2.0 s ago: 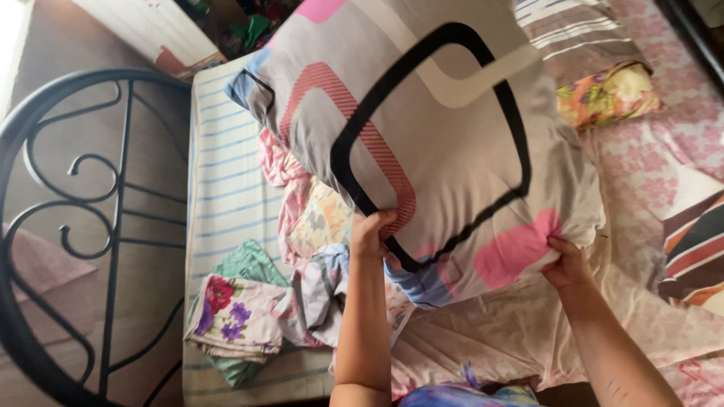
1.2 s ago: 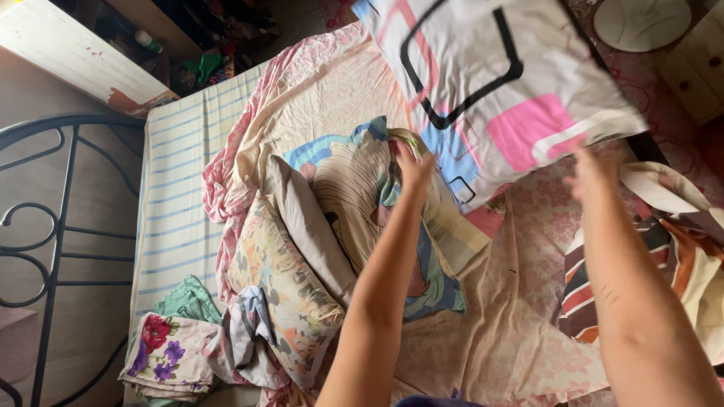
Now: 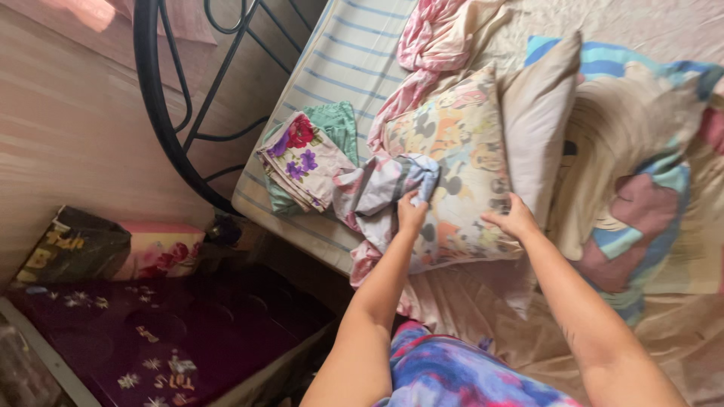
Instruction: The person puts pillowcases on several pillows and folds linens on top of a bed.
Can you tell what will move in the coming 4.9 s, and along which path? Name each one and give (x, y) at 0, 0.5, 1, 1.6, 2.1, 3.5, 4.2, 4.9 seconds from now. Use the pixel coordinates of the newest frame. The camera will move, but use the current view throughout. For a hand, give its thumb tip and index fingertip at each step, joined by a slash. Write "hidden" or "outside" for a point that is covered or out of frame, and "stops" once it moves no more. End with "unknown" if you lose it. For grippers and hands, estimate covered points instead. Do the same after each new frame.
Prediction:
blue Tasmanian Devil cartoon pillow: (628, 175) (628, 175) (628, 175) (628, 175) (553, 147) (646, 204) stops
grey geometric-print pillowcase: (382, 192) (379, 199) (364, 206) (360, 204) (402, 187) (503, 196) (484, 180) (497, 196)
left hand: (427, 201)/(416, 189) (413, 219)/(410, 219) (418, 234)/(397, 212) (392, 216)/(388, 212) (450, 152)/(454, 157) (411, 93)/(414, 90) (352, 128)/(356, 125) (453, 195)/(447, 179)
right hand: (482, 221)/(509, 197) (471, 228)/(519, 203) (495, 216)/(529, 222) (552, 242)/(613, 253) (547, 207)/(554, 199) (550, 197)/(544, 188) (524, 203)/(541, 165) (557, 211)/(572, 215)

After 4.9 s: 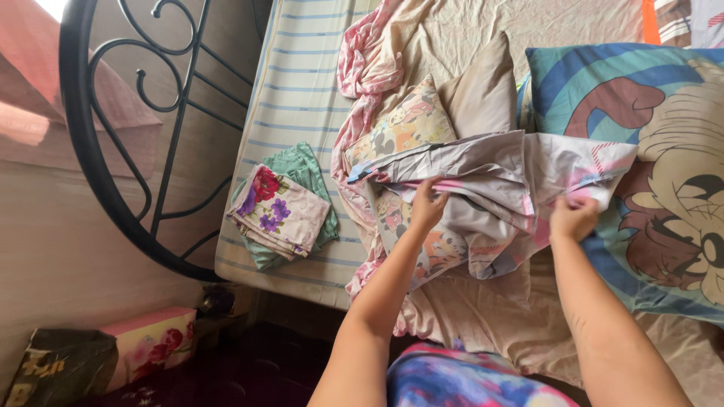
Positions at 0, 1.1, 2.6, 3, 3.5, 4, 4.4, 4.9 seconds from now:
grey geometric-print pillowcase: (498, 190) (499, 189) (448, 179) (441, 174) (454, 199) (519, 183) (466, 181) (473, 166)
left hand: (449, 193)/(441, 176) (456, 161)/(446, 170) (432, 166)/(429, 171) (484, 161)/(484, 163) (471, 199)/(439, 171) (394, 163)/(409, 155) (429, 143)/(470, 144) (401, 154)/(408, 144)
right hand: (561, 194)/(578, 196) (462, 151)/(453, 147) (527, 184)/(515, 149) (478, 198)/(474, 186) (475, 198)/(468, 196) (641, 161)/(644, 149) (480, 187)/(473, 181) (561, 162)/(549, 149)

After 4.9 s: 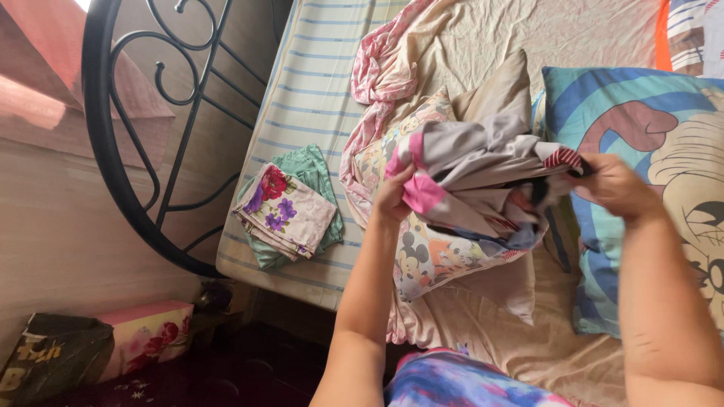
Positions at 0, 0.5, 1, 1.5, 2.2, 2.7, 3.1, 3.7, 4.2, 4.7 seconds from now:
grey geometric-print pillowcase: (481, 181) (496, 150) (508, 175) (541, 217) (523, 228) (568, 236) (562, 225) (579, 216) (653, 220) (583, 207)
left hand: (411, 164)/(418, 155) (365, 177)/(396, 154) (456, 172)/(468, 172) (546, 198)/(557, 211) (470, 199)/(517, 199) (524, 189)/(555, 174) (527, 192)/(539, 195) (564, 221)/(581, 209) (574, 231)/(581, 207) (555, 165)/(574, 168)
right hand: (566, 182)/(555, 169) (644, 116)/(616, 105) (584, 179)/(589, 167) (625, 201)/(609, 200) (654, 205)/(658, 189) (656, 256)/(669, 242) (598, 314)/(598, 308) (612, 251)/(597, 222) outside (587, 239)/(594, 169)

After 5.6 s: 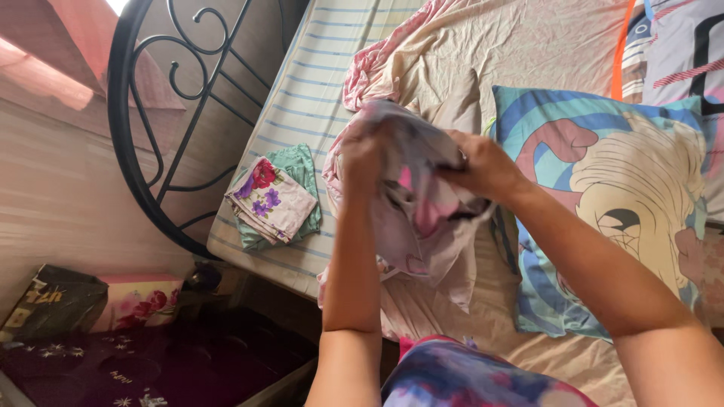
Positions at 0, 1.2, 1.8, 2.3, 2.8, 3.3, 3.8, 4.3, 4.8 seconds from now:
blue Tasmanian Devil cartoon pillow: (611, 209) (548, 186) (497, 194) (413, 235) (458, 294) (503, 263) (486, 258) (495, 264) (490, 275)
grey geometric-print pillowcase: (419, 187) (372, 183) (339, 145) (338, 188) (381, 180) (524, 103) (474, 107) (494, 147) (462, 172)
left hand: (379, 120)/(384, 108) (347, 163)/(365, 164) (328, 145)/(340, 146) (366, 149)/(371, 155) (460, 195)/(449, 183) (382, 184)/(390, 181) (517, 185)/(521, 163) (511, 186)/(505, 151) (506, 148)/(487, 129)
right hand: (435, 175)/(435, 134) (554, 185)/(560, 159) (532, 175)/(514, 156) (486, 187)/(518, 139) (437, 201)/(443, 169) (482, 152)/(489, 126) (490, 153)/(496, 132) (500, 152)/(505, 133) (476, 173)/(484, 157)

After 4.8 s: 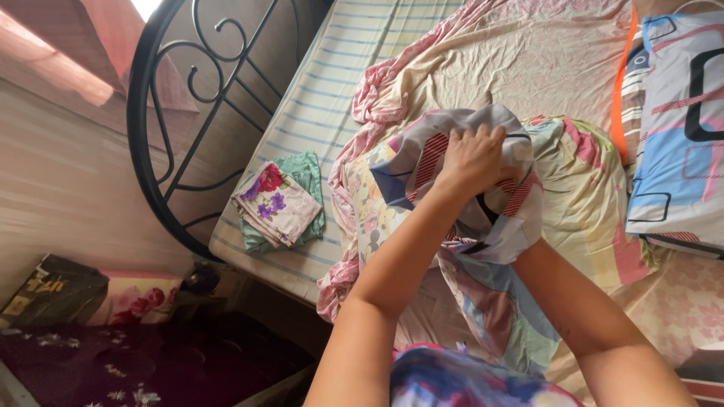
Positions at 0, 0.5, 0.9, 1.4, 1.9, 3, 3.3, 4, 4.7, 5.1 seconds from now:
blue Tasmanian Devil cartoon pillow: (492, 277) (486, 305) (512, 261) (522, 267) (523, 212) (568, 264) (571, 270) (521, 278) (493, 260) (481, 254)
grey geometric-print pillowcase: (469, 181) (439, 180) (529, 153) (545, 144) (539, 91) (555, 165) (565, 168) (513, 132) (476, 153) (469, 155)
left hand: (513, 160)/(495, 141) (626, 178)/(636, 178) (448, 148)/(394, 128) (414, 165)/(412, 166) (443, 161)/(438, 157) (553, 236)/(539, 218) (564, 257)/(537, 220) (563, 162)/(565, 149) (457, 178)/(463, 173) (449, 177)/(456, 171)
right hand: (483, 183)/(491, 168) (452, 202)/(457, 190) (525, 137)/(524, 131) (558, 133)/(558, 132) (562, 110)/(560, 112) (519, 203)/(527, 187) (547, 189)/(557, 192) (502, 240)/(508, 243) (479, 182)/(476, 177) (481, 187)/(482, 186)

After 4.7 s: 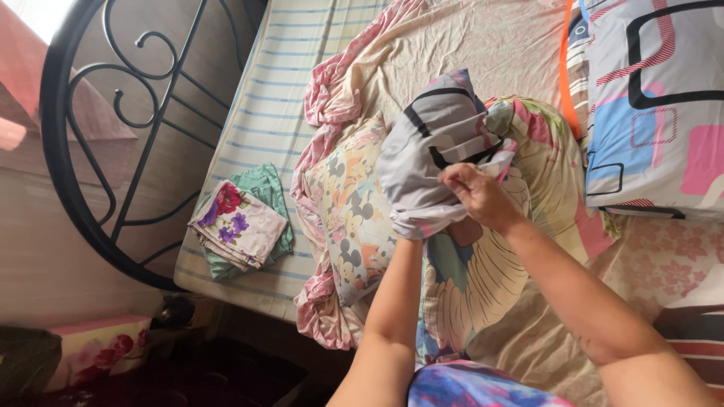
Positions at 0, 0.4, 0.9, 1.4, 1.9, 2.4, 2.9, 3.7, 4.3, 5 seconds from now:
blue Tasmanian Devil cartoon pillow: (475, 260) (463, 256) (455, 267) (460, 260) (466, 261) (471, 281) (472, 250) (455, 248) (485, 228) (481, 251)
grey geometric-print pillowcase: (441, 153) (434, 156) (432, 169) (441, 172) (449, 176) (468, 176) (447, 163) (451, 141) (436, 143) (438, 164)
left hand: (426, 181)/(432, 173) (419, 181)/(424, 173) (406, 183)/(414, 176) (414, 183)/(423, 176) (426, 187)/(435, 178) (466, 204)/(461, 189) (442, 185)/(423, 167) (437, 203)/(438, 188) (421, 239)/(413, 225) (476, 226)/(465, 185)
right hand: (449, 184)/(445, 179) (452, 189)/(453, 188) (465, 225)/(475, 222) (466, 189)/(473, 189) (495, 139)/(494, 131) (421, 206)/(414, 204) (414, 275)/(456, 221) (457, 177)/(478, 167) (440, 207)/(448, 192) (508, 206)/(514, 214)

